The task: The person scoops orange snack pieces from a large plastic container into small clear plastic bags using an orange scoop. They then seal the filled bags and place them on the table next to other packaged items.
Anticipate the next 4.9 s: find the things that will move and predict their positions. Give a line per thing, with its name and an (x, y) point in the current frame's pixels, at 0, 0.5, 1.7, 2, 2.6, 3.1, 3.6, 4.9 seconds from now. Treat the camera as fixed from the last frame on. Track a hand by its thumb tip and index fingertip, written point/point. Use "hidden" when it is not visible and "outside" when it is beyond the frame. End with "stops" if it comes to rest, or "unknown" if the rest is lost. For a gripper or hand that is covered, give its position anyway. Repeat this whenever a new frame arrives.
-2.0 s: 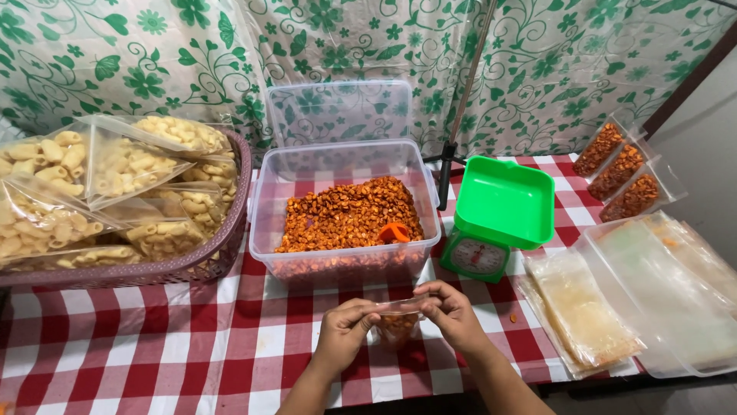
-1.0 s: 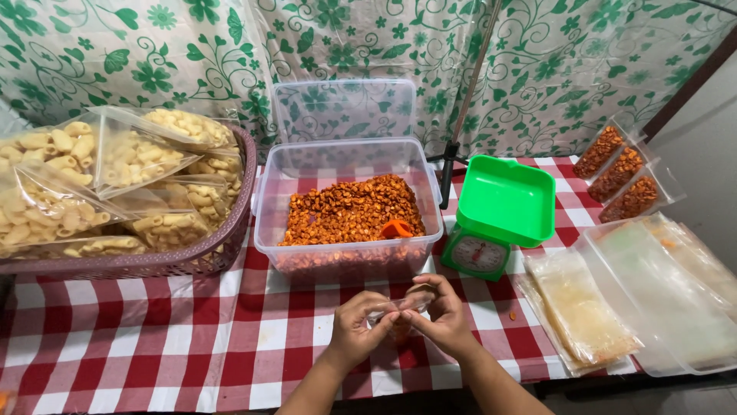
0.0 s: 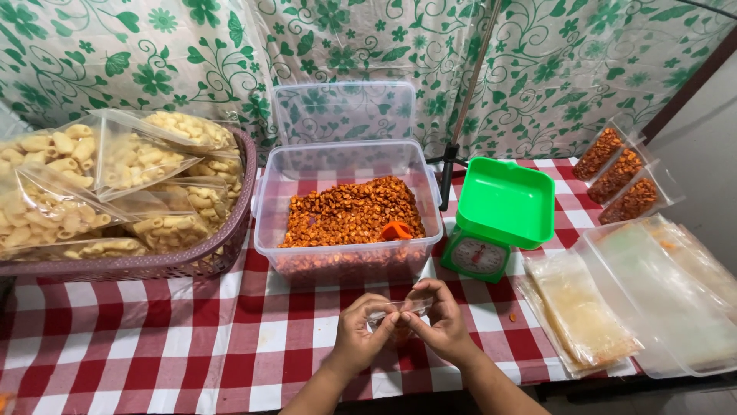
right hand: (403, 316)/(413, 291) (403, 317)/(412, 294) (401, 315)/(416, 293) (400, 315)/(414, 295) (402, 314)/(408, 303) (404, 319)/(410, 313) (404, 315)/(410, 299) (401, 313)/(410, 303)

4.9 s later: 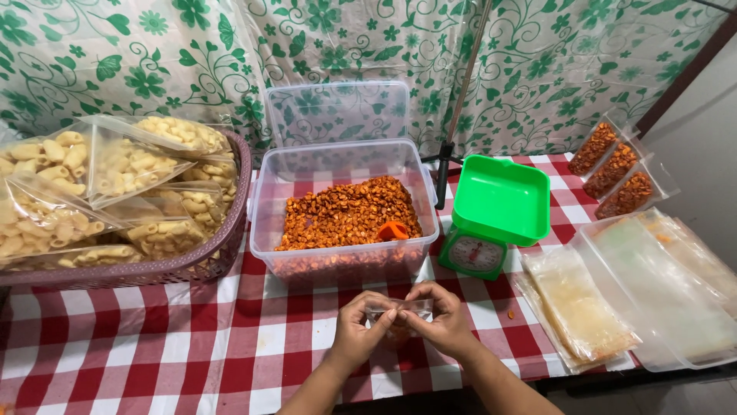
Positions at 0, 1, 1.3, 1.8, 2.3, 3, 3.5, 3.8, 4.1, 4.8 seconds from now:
small clear bag of orange snacks: (398, 322) (592, 316) (613, 165) (575, 152) (579, 146) stops
empty small clear plastic bag: (579, 304) (579, 304) (579, 304) (579, 304) (579, 304) (565, 292) (586, 279) (436, 320) (375, 344) (366, 335)
left hand: (394, 311)/(394, 312) (417, 299)/(421, 297) (415, 303)/(419, 300) (410, 307)/(409, 303) (450, 308)/(454, 305) (500, 362)/(504, 351) (457, 344)/(459, 321) (455, 385)/(401, 266) (421, 364)/(371, 285) (411, 345)/(392, 295)
right hand: (400, 313)/(409, 302) (604, 297)/(601, 293) (638, 139)/(656, 144) (601, 132)/(601, 130) (620, 155)/(634, 135) (537, 301)/(586, 256) (589, 285)/(590, 270) (452, 339)/(447, 325) (409, 366)/(389, 334) (403, 349)/(391, 315)

